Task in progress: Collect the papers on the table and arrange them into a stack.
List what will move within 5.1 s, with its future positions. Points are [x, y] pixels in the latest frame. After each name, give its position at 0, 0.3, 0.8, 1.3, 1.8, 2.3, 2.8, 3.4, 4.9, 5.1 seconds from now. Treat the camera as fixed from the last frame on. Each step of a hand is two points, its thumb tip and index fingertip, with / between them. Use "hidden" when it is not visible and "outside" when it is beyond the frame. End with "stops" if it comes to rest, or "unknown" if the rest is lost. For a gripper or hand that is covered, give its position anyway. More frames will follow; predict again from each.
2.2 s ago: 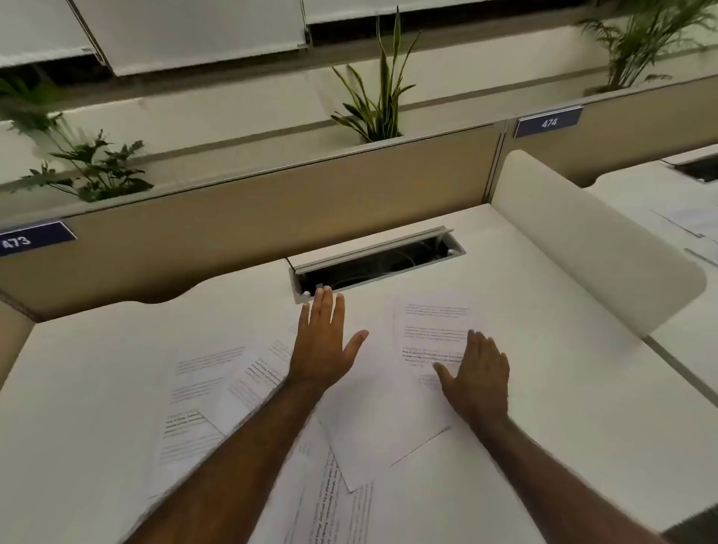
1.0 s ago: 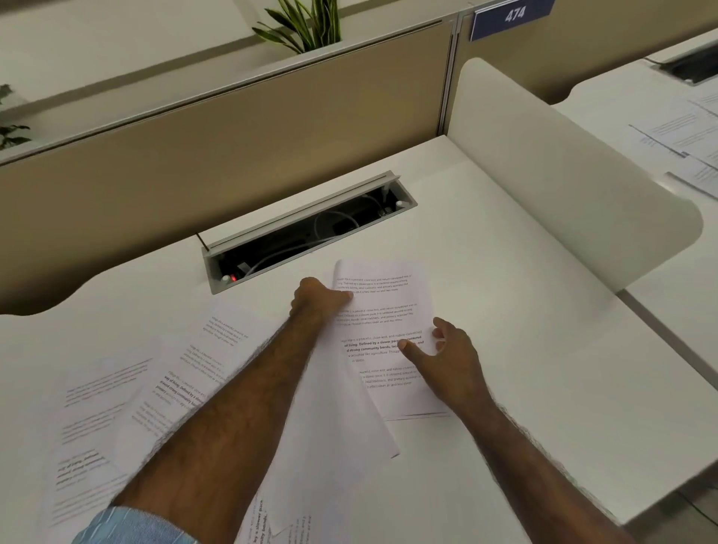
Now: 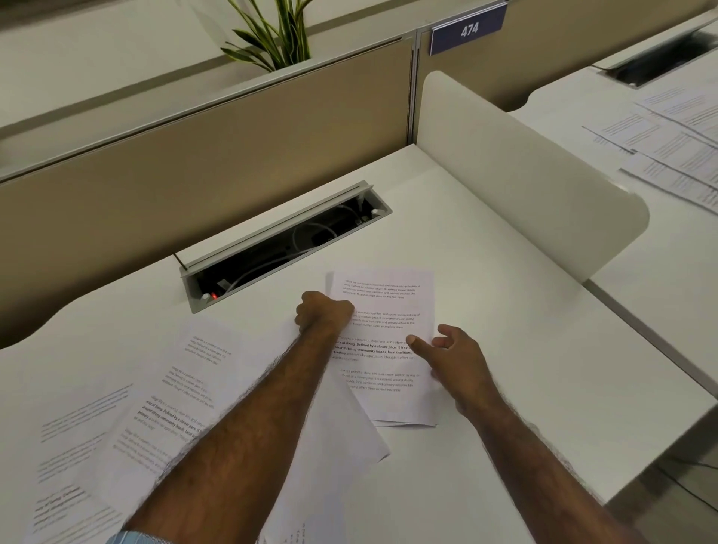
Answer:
stack of printed papers: [384, 343] [389, 333] [443, 286] [417, 325] [267, 411] [192, 516] [215, 520] [185, 538] outside outside
paper sheet with blank back: [320, 437] [320, 437] [320, 437] [320, 437] [300, 425] [281, 413] [214, 483] hidden hidden hidden
printed paper sheet: [171, 413] [171, 413] [171, 413] [171, 413] [171, 413] [171, 413] [171, 413] [171, 413] [161, 436] [188, 426]
left hand: [351, 309]/[319, 305] [378, 298]/[364, 296] [414, 275]/[387, 233] [372, 344]/[366, 318] [229, 436]/[227, 424] outside/[166, 534] [197, 543]/[191, 521] outside outside outside
right hand: [410, 330]/[440, 319] [416, 332]/[442, 320] [468, 325]/[474, 301] [453, 359]/[450, 337] [361, 403]/[389, 374] [333, 468]/[366, 418] [281, 506]/[273, 466] outside [172, 479]/[197, 410] [224, 453]/[220, 395]

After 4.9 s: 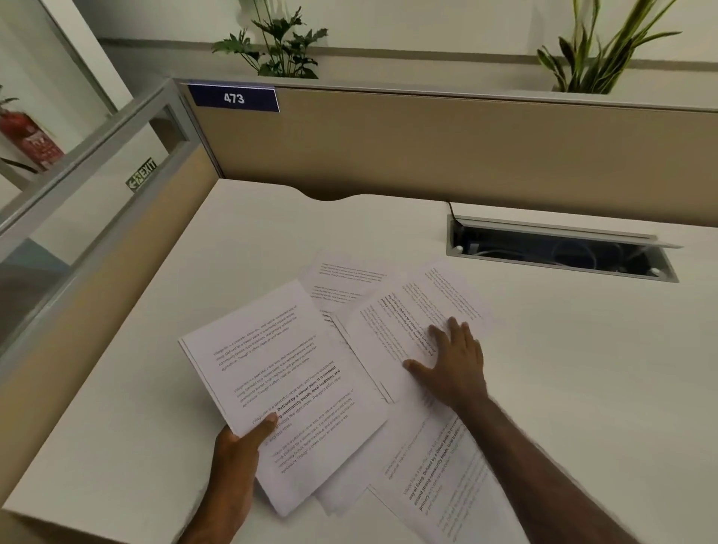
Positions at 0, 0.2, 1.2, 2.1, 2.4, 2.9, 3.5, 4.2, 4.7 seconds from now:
stack of printed papers: [286, 390] [286, 385] [332, 386] [310, 394] [332, 415] [291, 428] [294, 422] [343, 419] [449, 363]
printed paper sheet: [409, 325] [427, 332] [419, 330] [392, 373] hidden hidden hidden hidden hidden
printed paper sheet: [340, 286] [340, 286] [340, 286] [340, 286] [340, 286] [341, 316] [380, 286] hidden hidden
left hand: [275, 421]/[269, 399] [274, 415]/[267, 393] [317, 409]/[314, 391] [312, 392]/[319, 388] [309, 417]/[304, 401] [268, 437]/[265, 418] [270, 428]/[268, 411] [322, 412]/[312, 394] [419, 390]/[416, 357]
right hand: [404, 359]/[432, 325] [444, 370]/[454, 328] [441, 344]/[466, 327] [435, 370]/[436, 358] [371, 388]/[375, 369] [355, 333]/[396, 315] [421, 294]/[423, 293] [380, 401]/[384, 391] [496, 379]/[493, 347]

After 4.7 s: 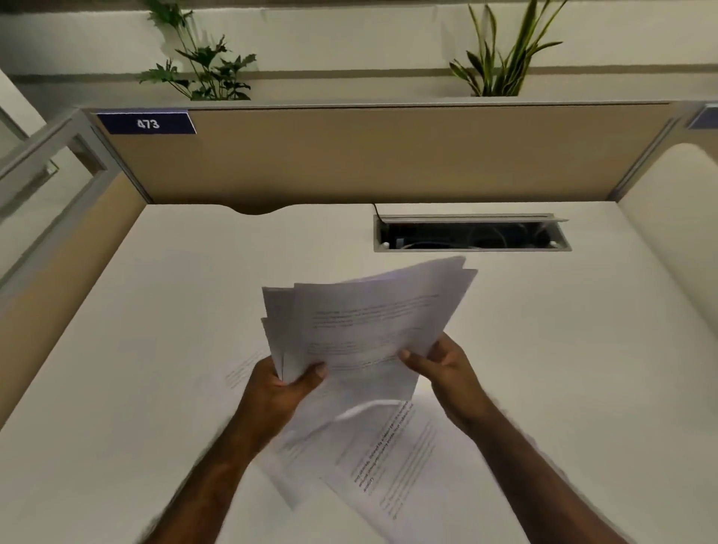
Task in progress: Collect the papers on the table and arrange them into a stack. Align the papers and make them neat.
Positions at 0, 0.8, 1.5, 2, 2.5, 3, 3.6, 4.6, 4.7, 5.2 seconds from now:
stack of printed papers: [357, 342] [385, 332] [261, 385] [186, 461] [195, 461] [192, 481] [223, 450] [230, 448] [235, 447] [241, 463]
printed paper sheet: [275, 432] [275, 432] [281, 406] [285, 393] [299, 353] [243, 392] hidden hidden hidden hidden
printed paper sheet: [393, 466] [393, 466] [393, 466] [393, 466] [393, 466] [393, 466] [393, 466] [388, 412] [397, 381] [322, 397]
left hand: [327, 369]/[323, 340] [372, 357]/[351, 333] [264, 427]/[251, 404] [190, 493]/[173, 474] [195, 493]/[177, 472] [184, 460]/[195, 453] [211, 474]/[200, 461] [218, 478]/[203, 455] [220, 476]/[206, 452] [230, 449]/[237, 441]
right hand: [403, 350]/[399, 324] [439, 352]/[427, 330] [365, 359]/[372, 351] [327, 423]/[357, 377] [375, 348]/[370, 348] [334, 380]/[333, 384] [303, 413]/[314, 392] [434, 392]/[430, 388] [446, 374]/[441, 368] [372, 384]/[371, 386]

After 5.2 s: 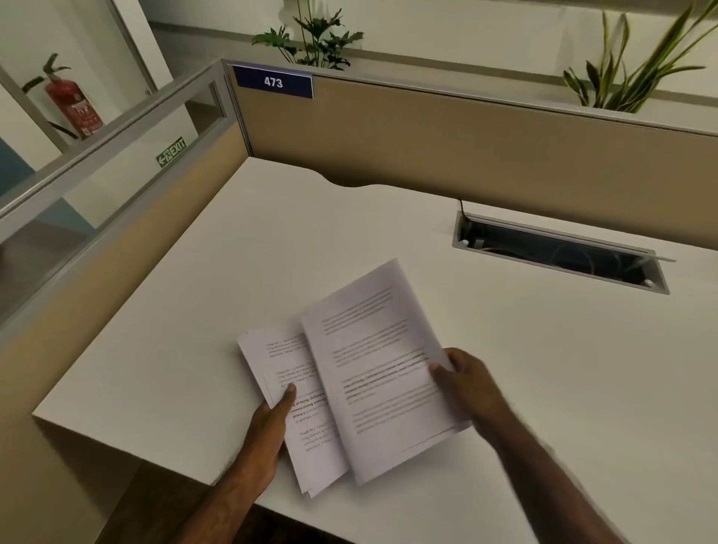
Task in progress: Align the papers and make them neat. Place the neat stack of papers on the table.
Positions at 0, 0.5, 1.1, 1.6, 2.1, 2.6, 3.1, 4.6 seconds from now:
stack of printed papers: [301, 404] [327, 393] [431, 312] [461, 317] [457, 324] [453, 325] [495, 343] [483, 334]
left hand: [295, 388]/[300, 384] [312, 398]/[305, 382] [407, 332]/[400, 308] [446, 345]/[426, 315] [437, 338]/[433, 332] [449, 352]/[440, 327] [404, 313]/[405, 300] [430, 347]/[423, 331]
right hand: [435, 369]/[433, 370] [372, 378]/[385, 357] [492, 334]/[484, 314] [508, 359]/[501, 339] [504, 368]/[497, 354] [497, 374]/[499, 358] [568, 374]/[559, 358] [534, 380]/[531, 366]

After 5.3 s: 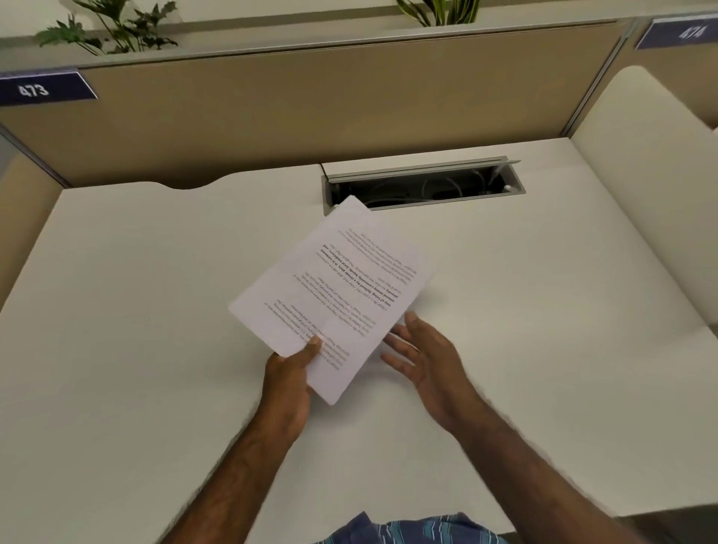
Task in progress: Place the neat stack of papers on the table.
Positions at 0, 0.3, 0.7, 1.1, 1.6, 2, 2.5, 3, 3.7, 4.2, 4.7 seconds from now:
stack of printed papers: [334, 295] [361, 294] [380, 287] [359, 273] [372, 286] [334, 274] [334, 286] [359, 302] [362, 304] [327, 316] [290, 309]
left hand: [321, 342]/[308, 319] [352, 348]/[335, 321] [307, 322]/[319, 307] [316, 288]/[315, 279] [340, 318]/[340, 309] [330, 316]/[327, 308] [340, 322]/[328, 302] [283, 300]/[279, 283] [318, 336]/[308, 322] [292, 347]/[289, 326] [286, 353]/[275, 335]
right hand: [409, 316]/[396, 313] [400, 314]/[398, 295] [430, 302]/[423, 280] [420, 300]/[409, 282] [409, 321]/[401, 304] [417, 310]/[420, 305] [399, 328]/[394, 308] [442, 307]/[429, 291] [436, 331]/[432, 313] [426, 282]/[429, 274] [329, 343]/[328, 331]

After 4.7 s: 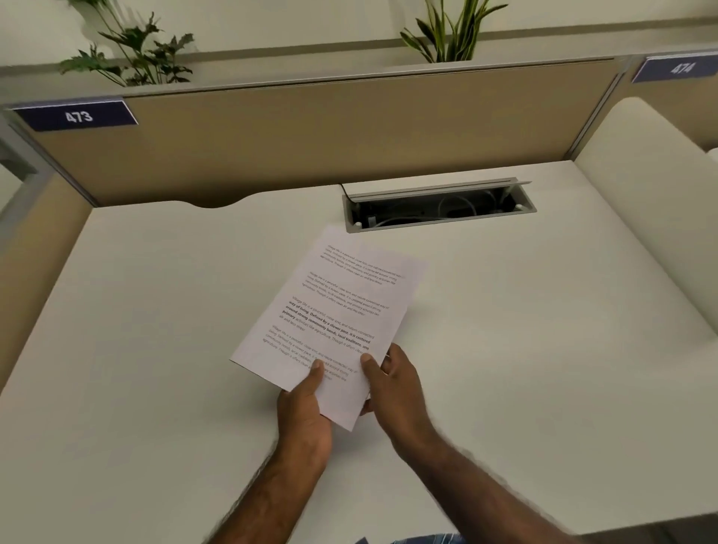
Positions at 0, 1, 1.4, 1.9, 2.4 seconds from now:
stack of printed papers: [333, 320] [269, 248] [274, 228] stops
left hand: [327, 363]/[316, 346] [218, 297]/[217, 287] [231, 274]/[232, 263] [235, 270]/[235, 260] [230, 277]/[233, 291]
right hand: [368, 353]/[367, 342] [311, 261]/[304, 253] [312, 241]/[304, 233] [310, 232]/[309, 232] [321, 242]/[338, 239]

